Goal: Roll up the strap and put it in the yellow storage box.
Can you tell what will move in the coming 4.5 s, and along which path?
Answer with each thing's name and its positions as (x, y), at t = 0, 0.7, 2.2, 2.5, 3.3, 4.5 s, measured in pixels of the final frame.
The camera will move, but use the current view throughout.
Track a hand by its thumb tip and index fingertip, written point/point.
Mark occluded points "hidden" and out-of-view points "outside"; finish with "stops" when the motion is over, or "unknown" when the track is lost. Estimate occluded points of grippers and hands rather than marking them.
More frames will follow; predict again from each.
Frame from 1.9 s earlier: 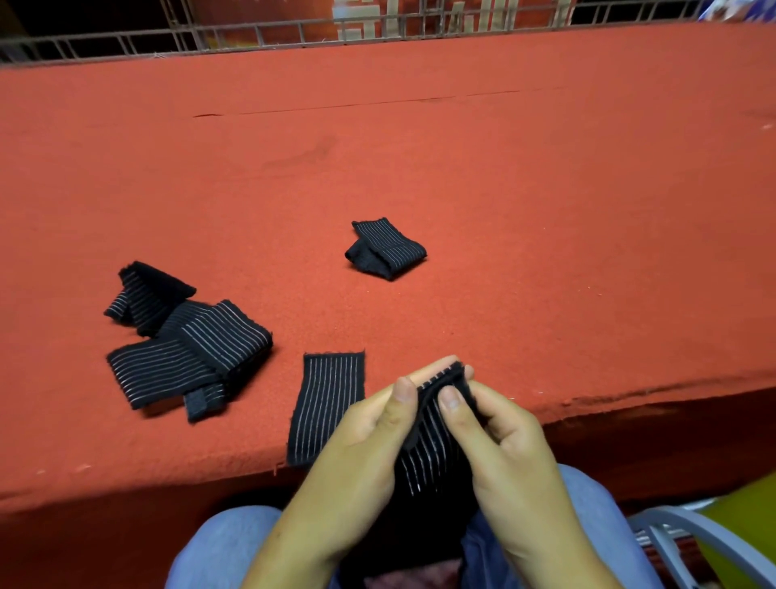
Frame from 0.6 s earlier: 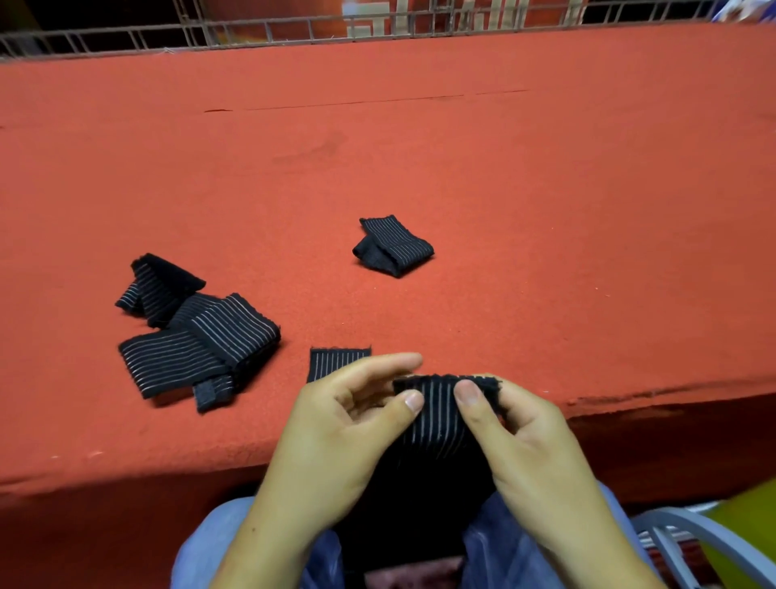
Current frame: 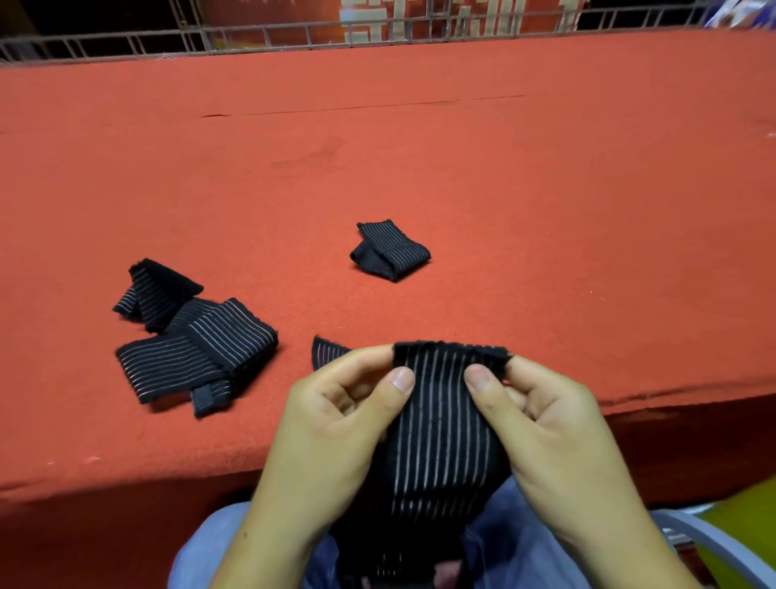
black striped elastic strap: (443, 431) (438, 440) (438, 440) (447, 440) (454, 455) (452, 445)
left hand: (410, 383)/(422, 357) (392, 394)/(425, 376) (407, 396)/(425, 373) (424, 389)/(414, 321) (442, 398)/(435, 363) (431, 399)/(433, 372)
right hand: (473, 362)/(450, 362) (457, 399)/(445, 384) (460, 390)/(433, 387) (474, 381)/(452, 379) (463, 392)/(462, 378) (455, 390)/(455, 380)

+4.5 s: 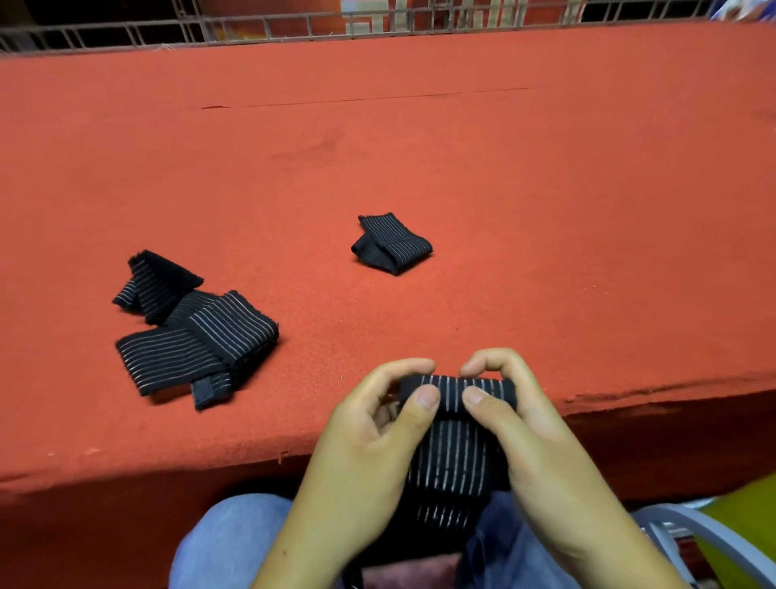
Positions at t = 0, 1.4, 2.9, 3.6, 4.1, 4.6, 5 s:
black striped elastic strap: (455, 437) (484, 425) (460, 445) (462, 456) (458, 446) (449, 458) (453, 446)
left hand: (434, 392)/(436, 365) (449, 443)/(458, 429) (438, 406)/(414, 332) (427, 423)/(450, 380) (438, 414)/(443, 371) (431, 398)/(445, 384) (430, 425)/(450, 387)
right hand: (458, 383)/(458, 372) (517, 343)/(500, 353) (465, 379)/(458, 369) (461, 374)/(446, 394) (450, 390)/(437, 390) (449, 411)/(437, 402) (451, 398)/(438, 396)

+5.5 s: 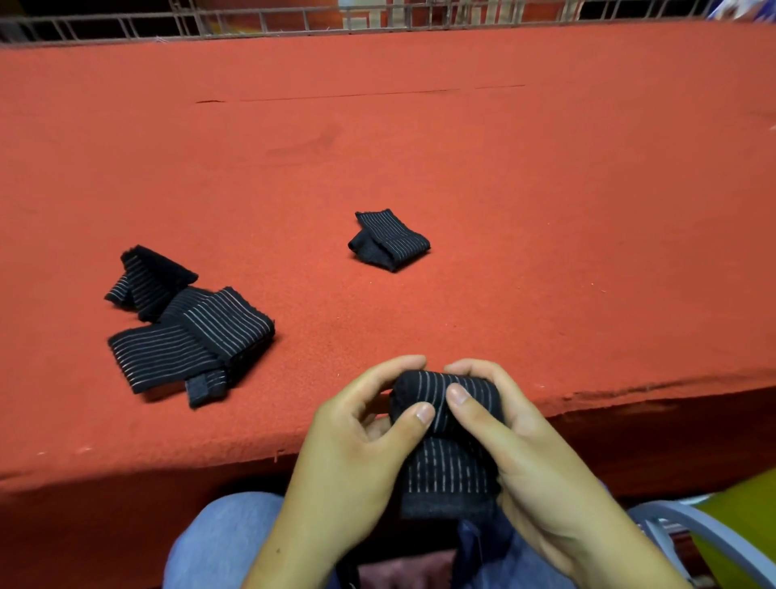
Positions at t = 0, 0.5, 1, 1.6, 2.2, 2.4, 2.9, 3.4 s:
black striped elastic strap: (446, 431) (466, 425) (458, 417) (445, 424) (437, 405) (439, 411) (447, 396) (484, 373)
left hand: (428, 412)/(431, 367) (422, 456)/(456, 426) (450, 445)/(449, 417) (430, 406)/(426, 397) (419, 403)/(421, 379) (426, 413)/(426, 389) (431, 395)/(425, 362) (458, 360)/(462, 322)
right hand: (447, 397)/(438, 375) (463, 392)/(457, 370) (456, 401)/(435, 380) (458, 366)/(421, 392) (435, 416)/(431, 374) (441, 425)/(437, 393) (460, 416)/(448, 381) (488, 389)/(477, 357)

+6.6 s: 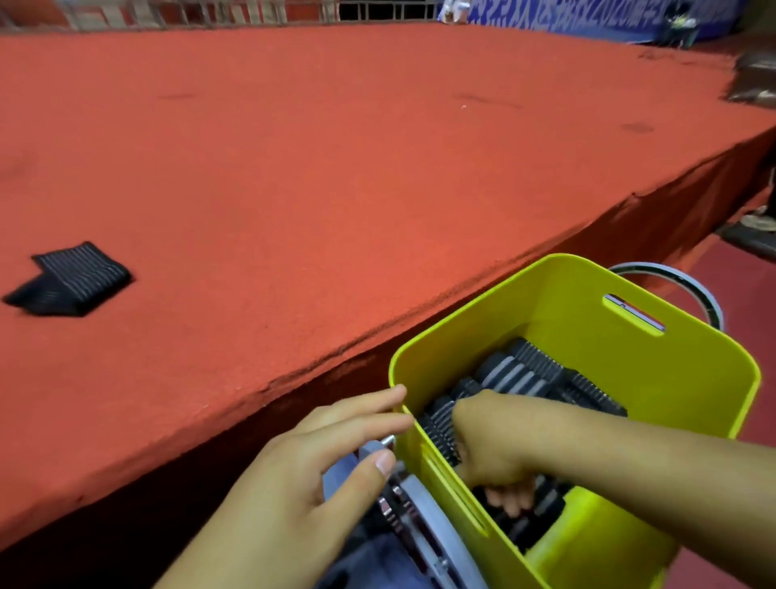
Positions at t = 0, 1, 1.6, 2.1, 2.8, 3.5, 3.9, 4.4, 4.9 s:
black striped elastic strap: outside outside outside outside (26, 459) outside outside (76, 464) outside
left hand: (400, 462)/(432, 426) outside outside outside outside outside outside outside outside
right hand: (459, 483)/(499, 503) outside outside (36, 388)/outside (22, 415)/(91, 338) outside outside (74, 364)/(66, 381) outside/(31, 468)

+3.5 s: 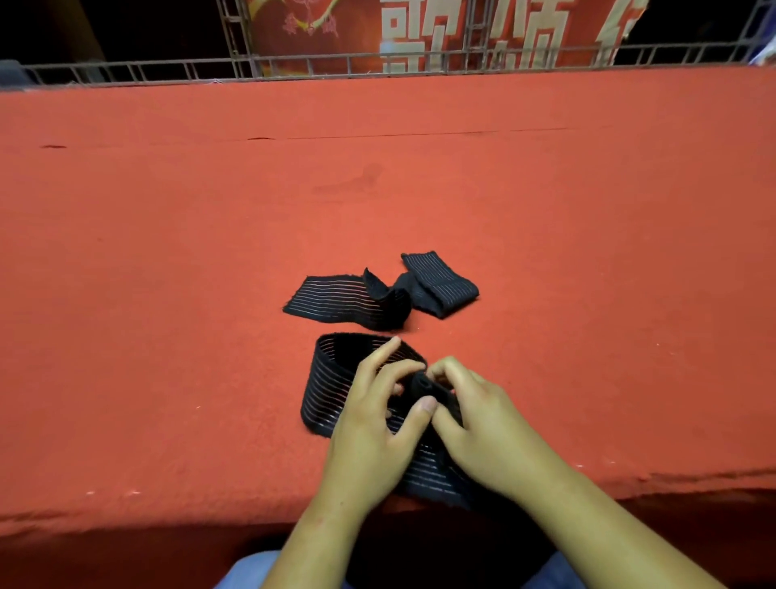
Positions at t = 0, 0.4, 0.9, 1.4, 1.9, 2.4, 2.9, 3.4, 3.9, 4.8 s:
black striped elastic strap: (439, 468) (437, 465) (503, 478) (430, 481) (497, 516) (544, 490) (560, 529) (535, 512) (555, 570) outside
black striped elastic strap: (330, 376) (334, 372) (355, 366) (353, 361) (368, 360) (400, 428) (390, 394) (471, 507) (470, 576) (414, 487)
left hand: (429, 404)/(424, 364) (405, 387)/(416, 382) (334, 361)/(360, 368) (397, 453)/(402, 394) (349, 395)/(356, 401) (358, 370)/(375, 377) (378, 355)/(371, 334) (510, 516)/(519, 478) (490, 491)/(503, 452) (343, 398)/(378, 408)
right hand: (433, 407)/(428, 392) (423, 397)/(426, 398) (502, 379)/(493, 392) (406, 447)/(452, 455) (486, 470)/(494, 493) (542, 457)/(524, 429) (533, 417)/(526, 449) (500, 420)/(481, 446) (516, 476)/(474, 478) outside/(652, 457)

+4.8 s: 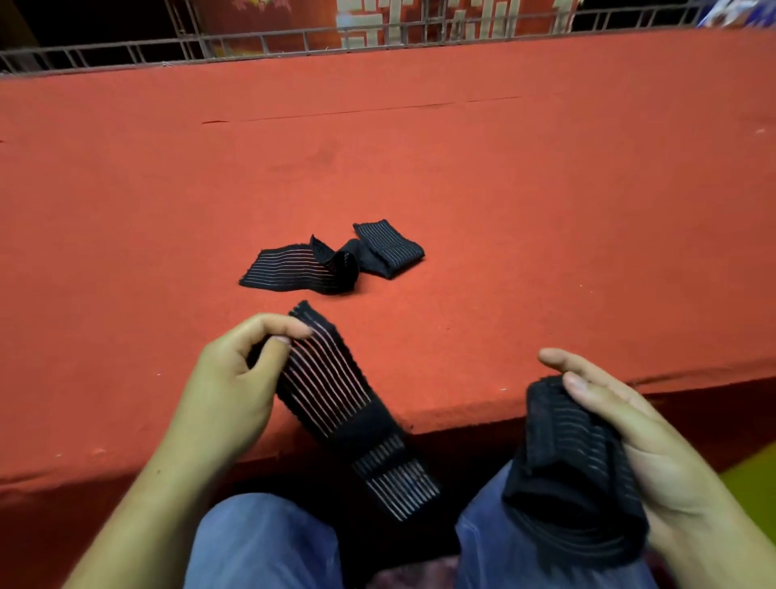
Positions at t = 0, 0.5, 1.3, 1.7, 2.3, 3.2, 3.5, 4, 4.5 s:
black striped elastic strap: (572, 474) (500, 445) (515, 460) (483, 497) (505, 443) (455, 397) (443, 381) (435, 426) (433, 426)
black striped elastic strap: (346, 407) (407, 427) (419, 492) (414, 474) (388, 433) (405, 485) (420, 450) (412, 444) (411, 441)
left hand: (280, 340)/(309, 343) (446, 430)/(456, 415) (445, 432)/(455, 458) (469, 471)/(480, 473) (385, 409)/(399, 362) (393, 415)/(401, 412) (395, 401)/(401, 387) (390, 394)/(398, 378) (390, 395)/(399, 376)
right hand: (596, 415)/(526, 352) (506, 354)/(492, 312) (535, 366)/(533, 300) (479, 350)/(485, 331) (510, 371)/(488, 369) (474, 375)/(459, 370) (454, 388)/(425, 388) (452, 394)/(414, 392) (453, 398)/(419, 388)

